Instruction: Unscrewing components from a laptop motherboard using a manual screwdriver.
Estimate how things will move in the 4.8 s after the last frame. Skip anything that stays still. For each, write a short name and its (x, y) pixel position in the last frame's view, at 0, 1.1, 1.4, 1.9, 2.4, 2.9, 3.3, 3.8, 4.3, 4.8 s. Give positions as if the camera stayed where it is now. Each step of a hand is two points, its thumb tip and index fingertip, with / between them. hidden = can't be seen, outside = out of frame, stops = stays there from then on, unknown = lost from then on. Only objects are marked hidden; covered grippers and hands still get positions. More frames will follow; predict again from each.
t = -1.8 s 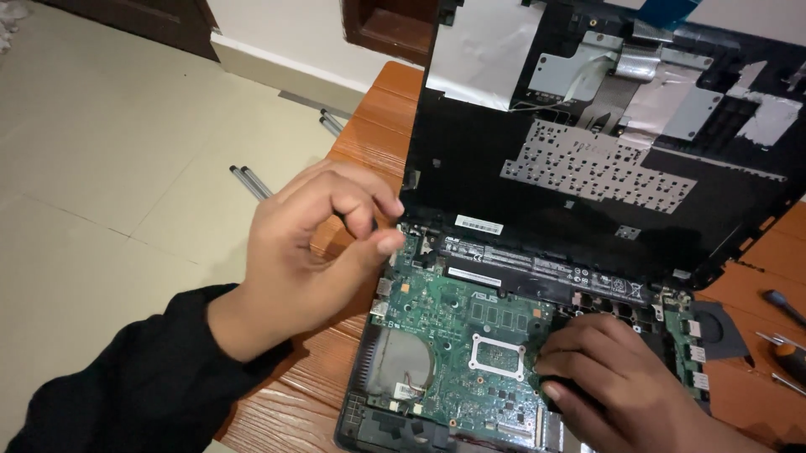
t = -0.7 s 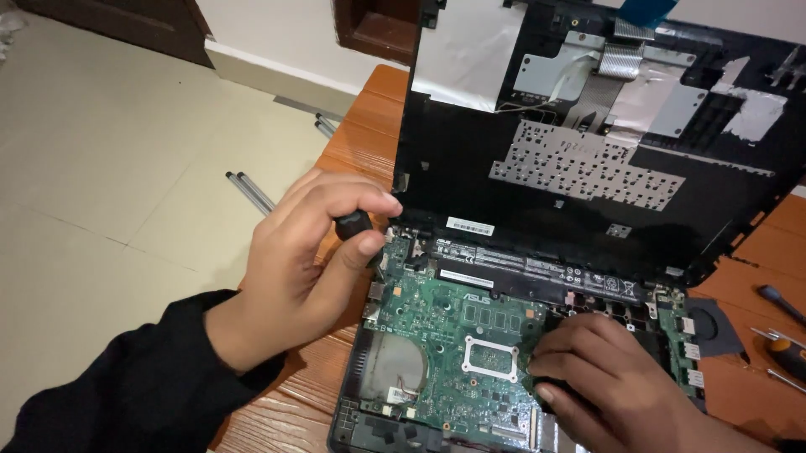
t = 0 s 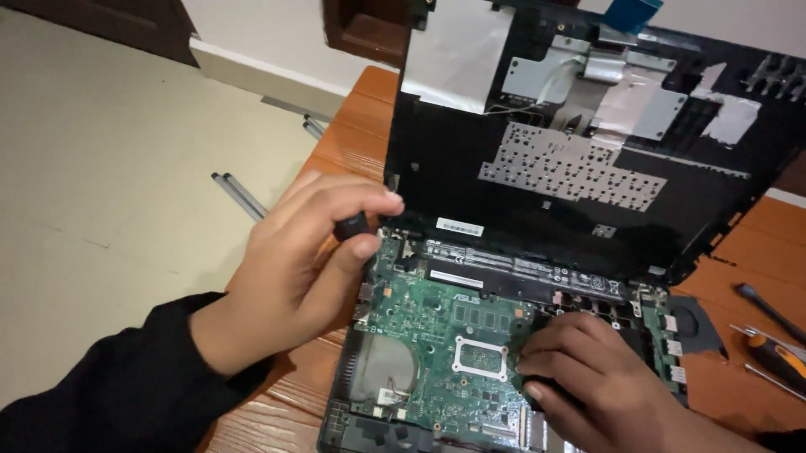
black-handled screwdriver: (354, 230) (381, 242) (399, 253) (397, 250) (431, 256) (569, 302) (611, 328) (625, 342) (631, 343) (622, 343)
left hand: (366, 241)/(394, 208) (389, 258)/(380, 223) (405, 264)/(406, 239) (400, 260)/(405, 232) (443, 279)/(464, 222) (578, 323)/(621, 281) (615, 346)/(642, 304) (539, 267)/(548, 260) (533, 255)/(542, 256) (532, 260)/(543, 260)
right hand: (530, 390)/(515, 369) (534, 390)/(512, 369) (531, 390)/(513, 368) (534, 390)/(516, 370) (533, 389)/(520, 371) (570, 350)/(562, 337) (555, 361)/(534, 330) (565, 366)/(550, 354) (561, 366)/(551, 356) (551, 366)/(538, 357)

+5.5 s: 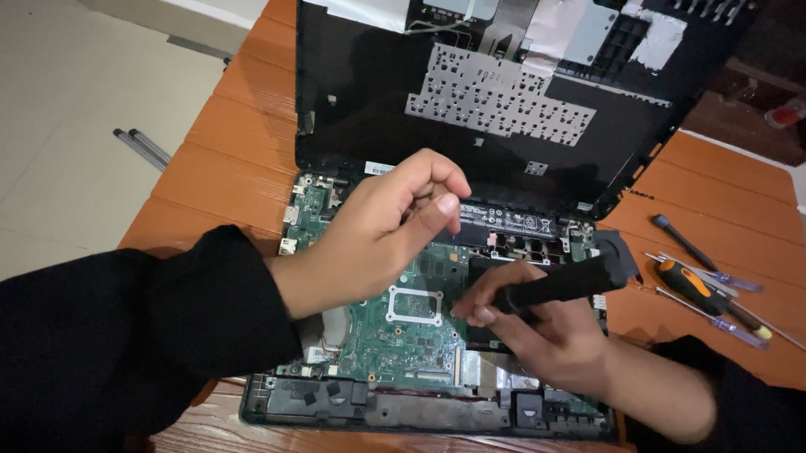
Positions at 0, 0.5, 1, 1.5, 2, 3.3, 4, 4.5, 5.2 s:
black-handled screwdriver: (549, 287) (545, 278) (551, 291) (545, 286) (540, 276) (584, 221) stops
left hand: (454, 200)/(467, 200) (454, 202)/(468, 200) (455, 203)/(468, 200) (458, 209)/(469, 209) (462, 226)/(469, 228) (454, 318)/(461, 313) (459, 282)/(462, 284) (464, 259)/(475, 267) (450, 262)/(452, 268)
right hand: (484, 311)/(476, 305) (481, 304)/(470, 299) (485, 317)/(476, 308) (479, 312)/(474, 303) (481, 301)/(474, 297) (528, 252)/(525, 246) stops

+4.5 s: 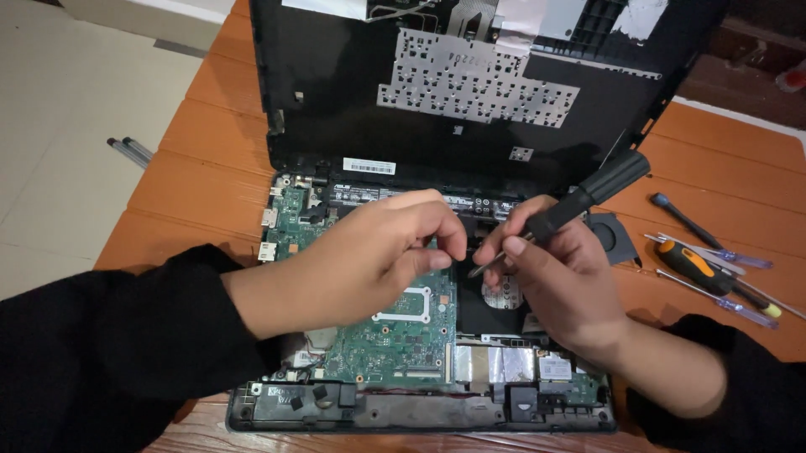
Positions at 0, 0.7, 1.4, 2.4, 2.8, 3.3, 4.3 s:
black-handled screwdriver: (567, 209) (568, 213) (571, 213) (565, 226) stops
left hand: (444, 254)/(455, 262) (432, 257)/(433, 264) (466, 338)/(467, 332) (423, 279)/(424, 275) (435, 261)/(433, 265) (417, 259)/(425, 263) (424, 263)/(423, 274)
right hand: (509, 244)/(507, 237) (507, 247)/(506, 241) (508, 245)/(505, 241) (499, 253)/(497, 247) stops

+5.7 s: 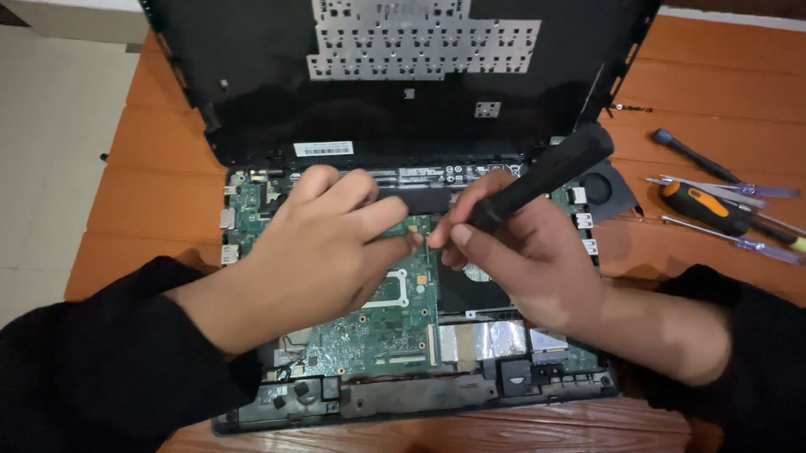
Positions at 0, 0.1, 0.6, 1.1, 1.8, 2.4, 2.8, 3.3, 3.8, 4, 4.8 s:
black-handled screwdriver: (528, 187) (526, 188) (530, 186) (531, 186) (531, 185) (535, 184) (534, 183) (539, 186) (483, 254) (482, 256) (500, 248)
left hand: (408, 242)/(402, 246) (389, 241)/(399, 245) (397, 242)/(410, 248) (414, 252)/(404, 264) (380, 240)/(414, 228) (403, 252)/(405, 268) (441, 302)/(438, 306) (407, 306)/(434, 297) (338, 181)/(366, 168) (358, 219)/(383, 184) (359, 246)/(401, 189)
right hand: (459, 231)/(454, 226) (459, 231)/(453, 223) (460, 230)/(456, 224) (461, 229)/(460, 222) (460, 228)/(458, 223) (461, 227)/(457, 222) (457, 226)/(456, 220) (467, 229)/(462, 225) (453, 297)/(433, 289) (452, 297)/(436, 285) (466, 286)/(449, 266)

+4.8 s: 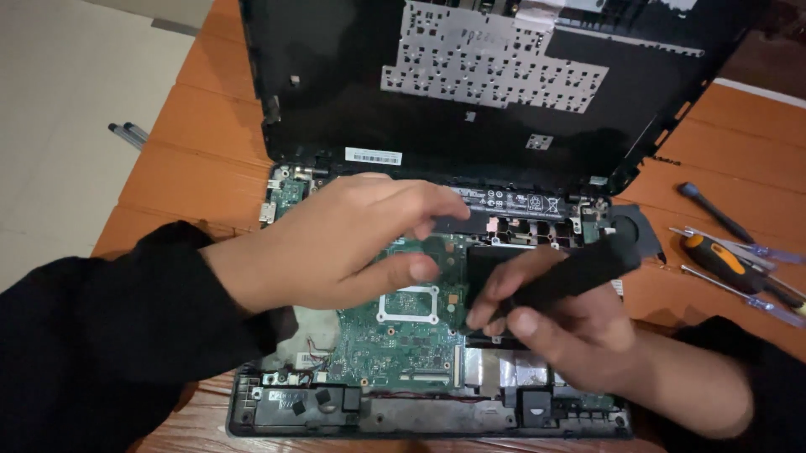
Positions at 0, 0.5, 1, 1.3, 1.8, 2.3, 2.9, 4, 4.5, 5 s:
black-handled screwdriver: (555, 284) (552, 303) (552, 314) (542, 299) (565, 320) (504, 358) (511, 394) (489, 391) (636, 364) outside
left hand: (432, 266)/(463, 212) (435, 267)/(464, 217) (434, 266)/(462, 219) (434, 264)/(466, 218) (441, 264)/(465, 217) (438, 267)/(460, 222) (446, 261)/(465, 220) (444, 267)/(459, 231) (442, 276)/(459, 234) (454, 276)/(460, 250)
right hand: (518, 317)/(498, 294) (501, 341)/(486, 307) (493, 356)/(483, 325) (502, 344)/(568, 248) (609, 325)/(615, 294) (458, 421)/(515, 336) (569, 433)/(542, 422) outside/(518, 392) outside/(462, 420) outside

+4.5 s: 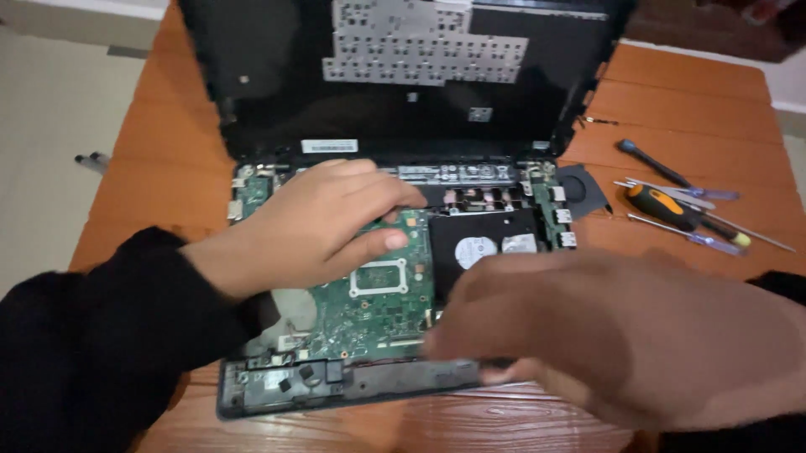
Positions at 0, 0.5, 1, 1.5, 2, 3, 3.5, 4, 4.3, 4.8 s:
black-handled screwdriver: (571, 282) (719, 222) (692, 208) (663, 223) (653, 228) (653, 229) (682, 243) (654, 265) (676, 234) (669, 200)
left hand: (403, 239)/(420, 204) (414, 238)/(423, 220) (399, 242)/(406, 229) (402, 242)/(407, 231) (397, 243)/(405, 231) (416, 241)/(416, 230) stops
right hand: (531, 385)/(422, 348) (768, 221)/(760, 168) (706, 215)/(679, 186) (662, 243)/(663, 196) (659, 249)/(652, 205) (654, 237)/(617, 229) (674, 253)/(631, 241) (633, 270)/(648, 251) (672, 242)/(681, 212) (659, 226)/(665, 161)

